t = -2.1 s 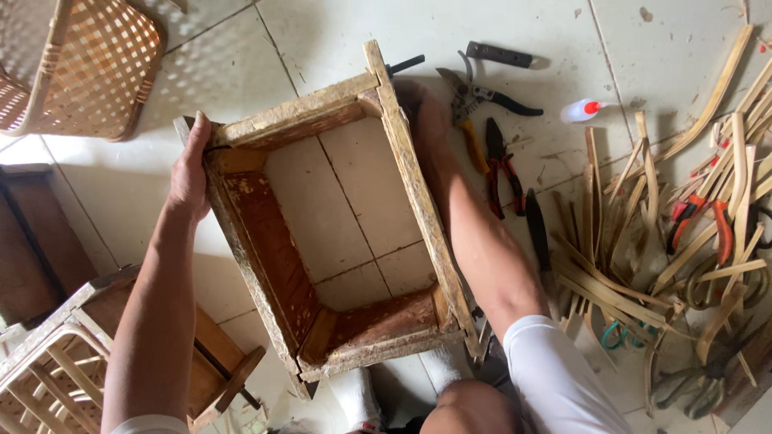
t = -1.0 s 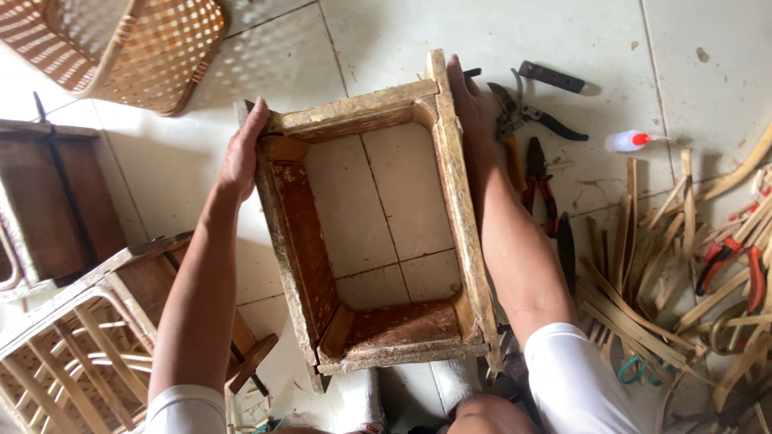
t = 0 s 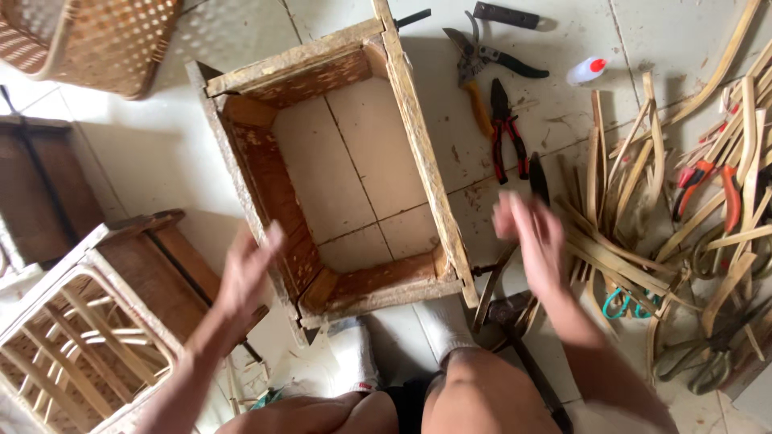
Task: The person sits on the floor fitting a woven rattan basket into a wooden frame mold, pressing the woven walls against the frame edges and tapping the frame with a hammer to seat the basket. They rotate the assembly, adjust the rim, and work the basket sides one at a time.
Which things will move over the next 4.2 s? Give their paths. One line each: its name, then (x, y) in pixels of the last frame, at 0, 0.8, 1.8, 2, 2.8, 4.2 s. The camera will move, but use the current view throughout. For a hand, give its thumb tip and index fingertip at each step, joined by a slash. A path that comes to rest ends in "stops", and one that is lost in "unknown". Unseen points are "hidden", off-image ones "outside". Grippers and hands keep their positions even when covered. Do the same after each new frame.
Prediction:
wooden frame mold: (338, 175) (330, 145) (311, 154) (308, 156) (350, 167) (332, 177)
left hand: (276, 238)/(267, 223) (322, 291)/(291, 279) (309, 294)/(294, 278) (307, 295)/(294, 279) (331, 291)/(330, 282) (311, 303)/(309, 290)
right hand: (519, 209)/(504, 208) (478, 248)/(475, 244) (454, 257)/(452, 251) (453, 255)/(453, 252) (483, 254)/(480, 247) (460, 262)/(452, 256)

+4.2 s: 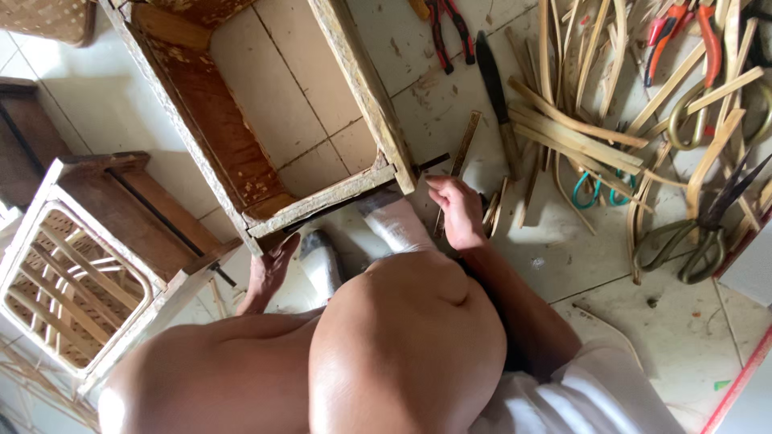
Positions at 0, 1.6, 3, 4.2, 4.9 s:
wooden frame mold: (265, 84) (265, 84) (278, 105) (309, 109) (357, 130)
dark metal socket wrench: hidden hidden outside outside (458, 31)
left hand: (295, 243)/(293, 232) (234, 238)/(236, 222) (155, 33)/(181, 47) outside/(168, 18) outside

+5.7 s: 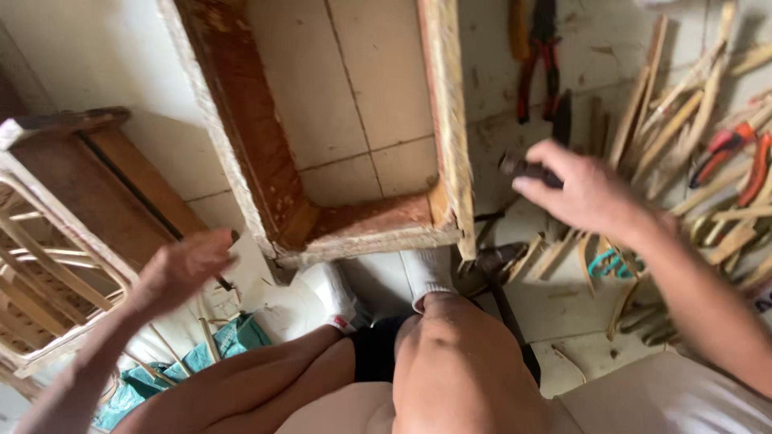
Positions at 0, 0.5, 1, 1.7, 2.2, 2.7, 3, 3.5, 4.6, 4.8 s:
wooden frame mold: (332, 102) (318, 86) (343, 65) (398, 42) (419, 22) (397, 73) (367, 101) (338, 116) (364, 127) (365, 107)
dark metal socket wrench: (531, 171) (481, 200) (490, 200) hidden hidden hidden hidden (605, 149) (652, 122) (652, 122)
dark hammer: (497, 283) (497, 283) (497, 283) (497, 283) (497, 283) (497, 283) (497, 283) (497, 283) (508, 305) (528, 208)
left hand: (224, 258)/(237, 226) (301, 244)/(289, 233) (316, 229)/(309, 223) (341, 210)/(323, 187) (368, 192)/(340, 163) (337, 221)/(313, 197) (327, 220)/(319, 212) (312, 241)/(283, 211) (329, 222)/(313, 207) (332, 220)/(311, 194)
right hand: (534, 182)/(541, 164) (497, 200)/(494, 203) (473, 199)/(487, 193) (515, 198)/(525, 181) (516, 172)/(530, 153) (498, 185)/(514, 162) (483, 188)/(501, 174) (590, 147)/(607, 132) (443, 401)/(451, 372) (521, 230)/(532, 232)

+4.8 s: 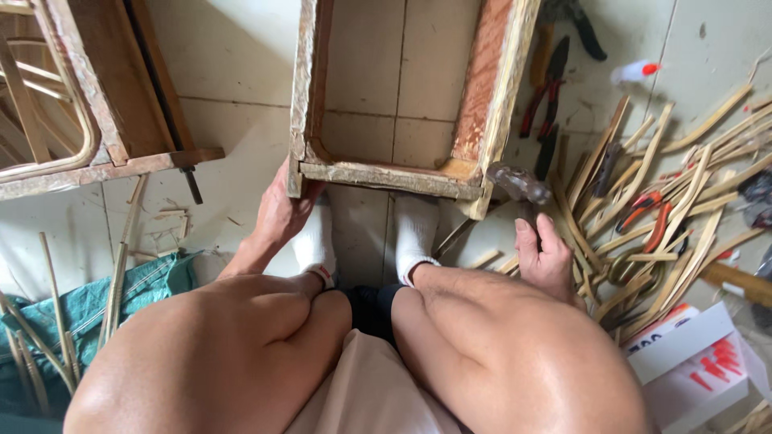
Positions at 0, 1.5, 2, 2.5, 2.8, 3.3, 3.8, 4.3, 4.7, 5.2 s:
wooden frame mold: (408, 72) (425, 45) (400, 42) (380, 39) (381, 10) (362, 95) (400, 89) (399, 74) (391, 85) (386, 104)
dark hammer: (523, 197) outside (516, 257) (479, 280) (483, 275) (493, 263) stops
rattan rim hoop: hidden outside outside outside outside outside outside (436, 72) (398, 94) (375, 102)
left hand: (324, 178)/(309, 147) (302, 207)/(296, 158) unknown
right hand: (514, 214)/(518, 222) outside (511, 266)/(527, 258) (467, 300)/(483, 291) (484, 222)/(490, 206) (604, 51)/(619, 33) (618, 30)/(626, 35) (429, 192)/(422, 171) (433, 175)/(439, 156) (523, 86)/(526, 89)

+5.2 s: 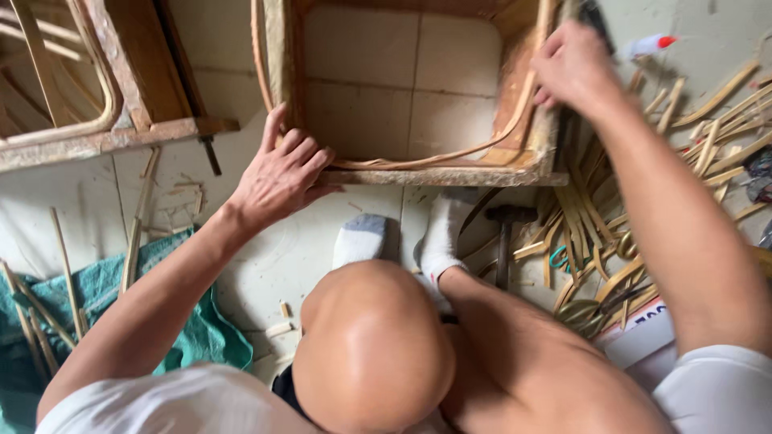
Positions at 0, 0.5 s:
rattan rim hoop: (404, 66) (416, 53)
left hand: (342, 192)/(330, 155) (352, 192)/(347, 155)
right hand: (537, 60)/(540, 64) (587, 56)/(606, 63)

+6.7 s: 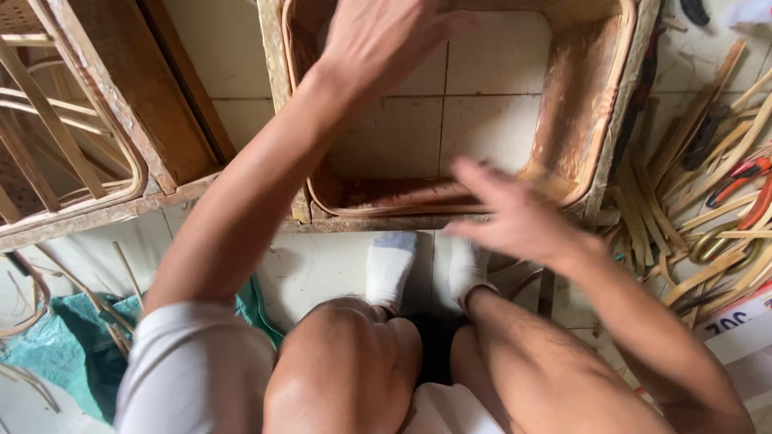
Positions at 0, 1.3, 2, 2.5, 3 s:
rattan rim hoop: (458, 90) (383, 75) (383, 67) (455, 84) (462, 90)
teal-handled scissors: hidden (614, 265) (601, 252) (656, 335) (520, 242)
left hand: (462, 33)/(435, 4) (365, 189)/(361, 185) (362, 181)/(362, 177) (410, 183)/(406, 181) (423, 191)/(420, 187)
right hand: (451, 231)/(450, 162) (679, 212)/(679, 203) (591, 250)/(606, 249) (632, 325)/(653, 337) (498, 247)/(546, 223)

